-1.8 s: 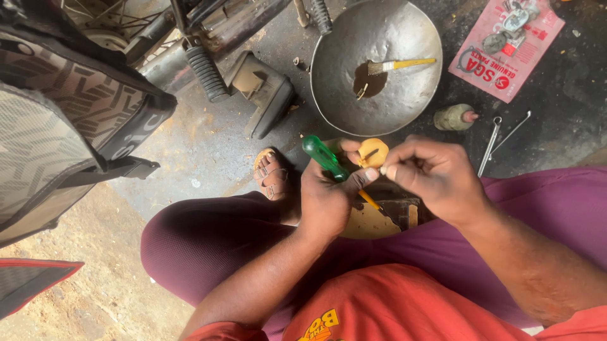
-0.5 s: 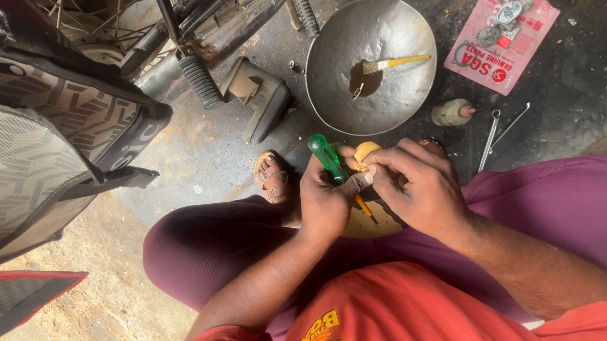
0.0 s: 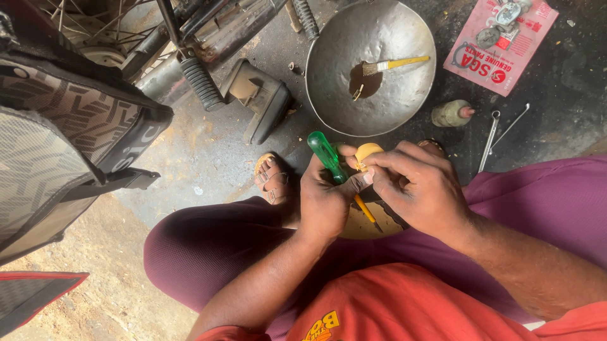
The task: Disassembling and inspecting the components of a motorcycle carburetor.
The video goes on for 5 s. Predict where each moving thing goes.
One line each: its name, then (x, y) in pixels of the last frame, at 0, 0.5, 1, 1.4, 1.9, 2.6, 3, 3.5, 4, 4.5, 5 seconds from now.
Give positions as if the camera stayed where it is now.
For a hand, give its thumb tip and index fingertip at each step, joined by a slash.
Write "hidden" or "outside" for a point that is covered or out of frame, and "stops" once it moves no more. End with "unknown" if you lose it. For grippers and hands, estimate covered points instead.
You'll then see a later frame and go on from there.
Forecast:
yellow plastic carburetor float: (369, 154) (373, 158) (393, 157) (392, 159) (360, 142) (366, 125) (404, 101) (494, 130) (502, 161) outside outside
green-handled screwdriver with yellow shaft: (341, 178) (342, 177) (324, 165) (346, 181) (325, 140) (335, 120) (363, 99) (426, 129) (430, 161) (569, 175) (578, 181)
left hand: (371, 176)/(354, 152) (371, 176)/(355, 150) (348, 159)/(345, 162) (369, 161)/(373, 180) (347, 139)/(349, 152) (356, 120)/(353, 132) (388, 93)/(388, 108) (467, 118)/(461, 132) (475, 149)/(465, 155) outside outside
right hand: (374, 173)/(372, 161) (386, 169)/(380, 141) (391, 176)/(394, 131) (393, 185)/(413, 128) (555, 45)/(558, 41) (488, 12)/(492, 7) outside unknown

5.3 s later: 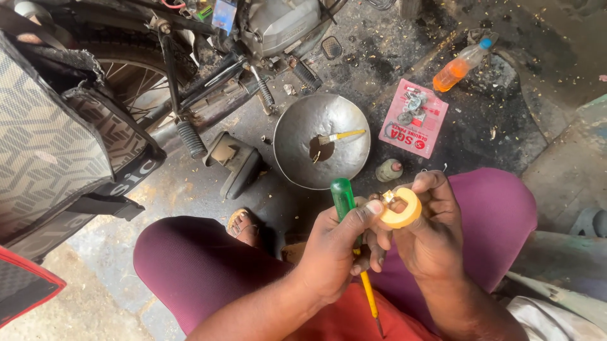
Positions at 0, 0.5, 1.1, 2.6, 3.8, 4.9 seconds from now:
yellow plastic carburetor float: (400, 207) (398, 209) (394, 206) (382, 204) (368, 206) (378, 208)
green-handled screwdriver with yellow shaft: (354, 239) (353, 241) (351, 240) (348, 245) (332, 241) (340, 244)
left hand: (370, 203)/(380, 227) (369, 205)/(379, 229) (367, 202)/(377, 226) (356, 203)/(367, 227) (337, 200)/(350, 220) (351, 203)/(361, 227)
right hand: (413, 209)/(415, 185) (410, 211)/(414, 188) (407, 211)/(413, 188) (391, 208)/(410, 189) (376, 207)/(400, 180) (387, 217)/(401, 185)

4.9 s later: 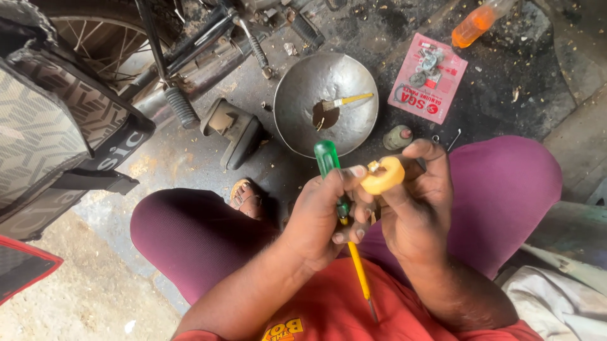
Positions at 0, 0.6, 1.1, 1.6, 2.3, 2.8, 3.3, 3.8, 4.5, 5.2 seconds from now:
yellow plastic carburetor float: (383, 175) (355, 165) (368, 179) (390, 199) (389, 202) (410, 182) (444, 147) (436, 151) (442, 150) (442, 151)
green-handled screwdriver with yellow shaft: (342, 213) (349, 203) (350, 201) (352, 199) (348, 196) (349, 173) (308, 189) (296, 207) stops
left hand: (354, 170)/(364, 195) (328, 158)/(340, 187) (339, 167)/(355, 181) (368, 189)/(366, 212) (370, 200)/(369, 213) (370, 183)/(367, 190) (337, 193)/(333, 185) (331, 199)/(335, 187) (328, 199)/(330, 191) (324, 203)/(326, 192)
right hand: (393, 183)/(409, 149) (368, 170)/(392, 134) (370, 181)/(397, 138) (388, 198)/(417, 160) (401, 216)/(426, 164) (404, 199)/(434, 166) (437, 158)/(449, 148) (431, 164)/(436, 149) (437, 165)/(442, 150) (436, 164)/(450, 153)

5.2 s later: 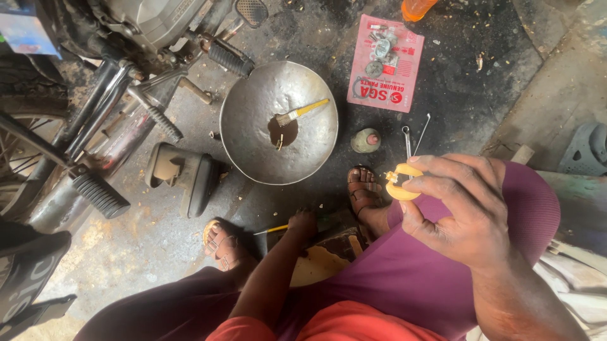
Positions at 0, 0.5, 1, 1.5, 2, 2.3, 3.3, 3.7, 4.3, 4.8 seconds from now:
yellow plastic carburetor float: (404, 182) (377, 197) (366, 200) (356, 193) (351, 187) (350, 193) (392, 207) (395, 218) (379, 187) (354, 217)
silver metal carburetor body: (382, 47) (382, 47) (382, 47) (382, 47) (382, 47) (382, 47) (382, 47) outside (228, 169) (215, 266)
left hand: (315, 226)/(315, 214) (340, 186)/(348, 183) (352, 209)/(348, 202) (346, 210)/(337, 204) (342, 204)/(330, 198) (332, 202)/(330, 196) (321, 92)/(297, 78) (325, 81)/(308, 76) (331, 163)/(282, 135) (231, 217)/(267, 186)
right hand: (401, 196)/(412, 185) (384, 210)/(385, 199) (374, 208)/(371, 206) (356, 205)/(360, 203) (348, 200)/(355, 199) (361, 208)/(355, 184) (390, 202)/(391, 168) (390, 196)/(391, 162) (380, 210)/(380, 165) (365, 244)/(352, 193)

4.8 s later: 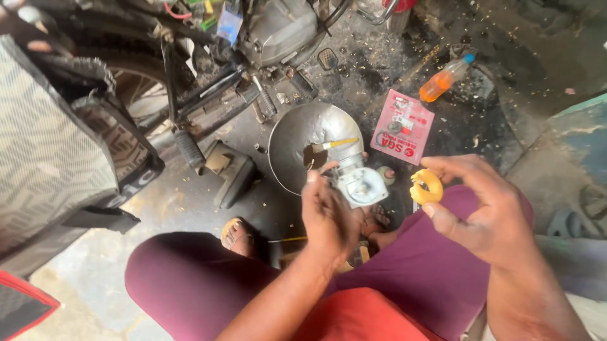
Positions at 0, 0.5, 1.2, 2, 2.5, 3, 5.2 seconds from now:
yellow plastic carburetor float: (426, 187) (420, 181) (409, 175) (403, 176) stops
silver metal carburetor body: (358, 182) (384, 175) (392, 171) (393, 175) (399, 173) (399, 172) (409, 170)
left hand: (314, 173)/(339, 158) (368, 180)/(358, 169) (370, 181)/(361, 170) (373, 184)/(363, 175) (374, 181)/(365, 174) stops
right hand: (429, 211)/(431, 166) (419, 203)/(425, 156) (411, 198)/(411, 153) (406, 196)/(404, 155) (404, 193)/(400, 152) stops

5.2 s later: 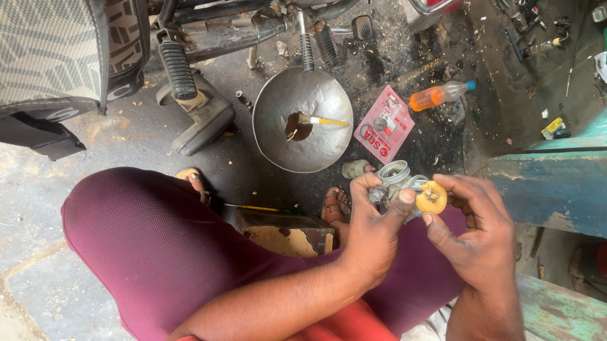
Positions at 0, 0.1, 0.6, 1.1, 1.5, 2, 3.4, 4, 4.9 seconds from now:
yellow plastic carburetor float: (431, 197) (430, 197) (429, 197) (429, 196) (424, 199) (426, 203) (430, 200) (423, 199) (381, 199)
silver metal carburetor body: (398, 189) (398, 189) (396, 187) (396, 186) (394, 186) (395, 185) (402, 188) (397, 187) (364, 179)
left hand: (405, 193)/(385, 181) (405, 193)/(385, 182) (403, 193)/(382, 180) (400, 192)/(381, 180) (395, 194)/(378, 177) (406, 201)/(381, 170) (403, 203)/(387, 182) (396, 203)/(380, 180) (376, 185)/(346, 168)
right hand: (426, 216)/(442, 177) (426, 216)/(442, 177) (424, 215)/(440, 177) (423, 214)/(440, 176) (417, 214)/(440, 180) (416, 213)/(446, 186) (424, 215)/(443, 183) (419, 214)/(438, 181) (402, 218)/(434, 187)

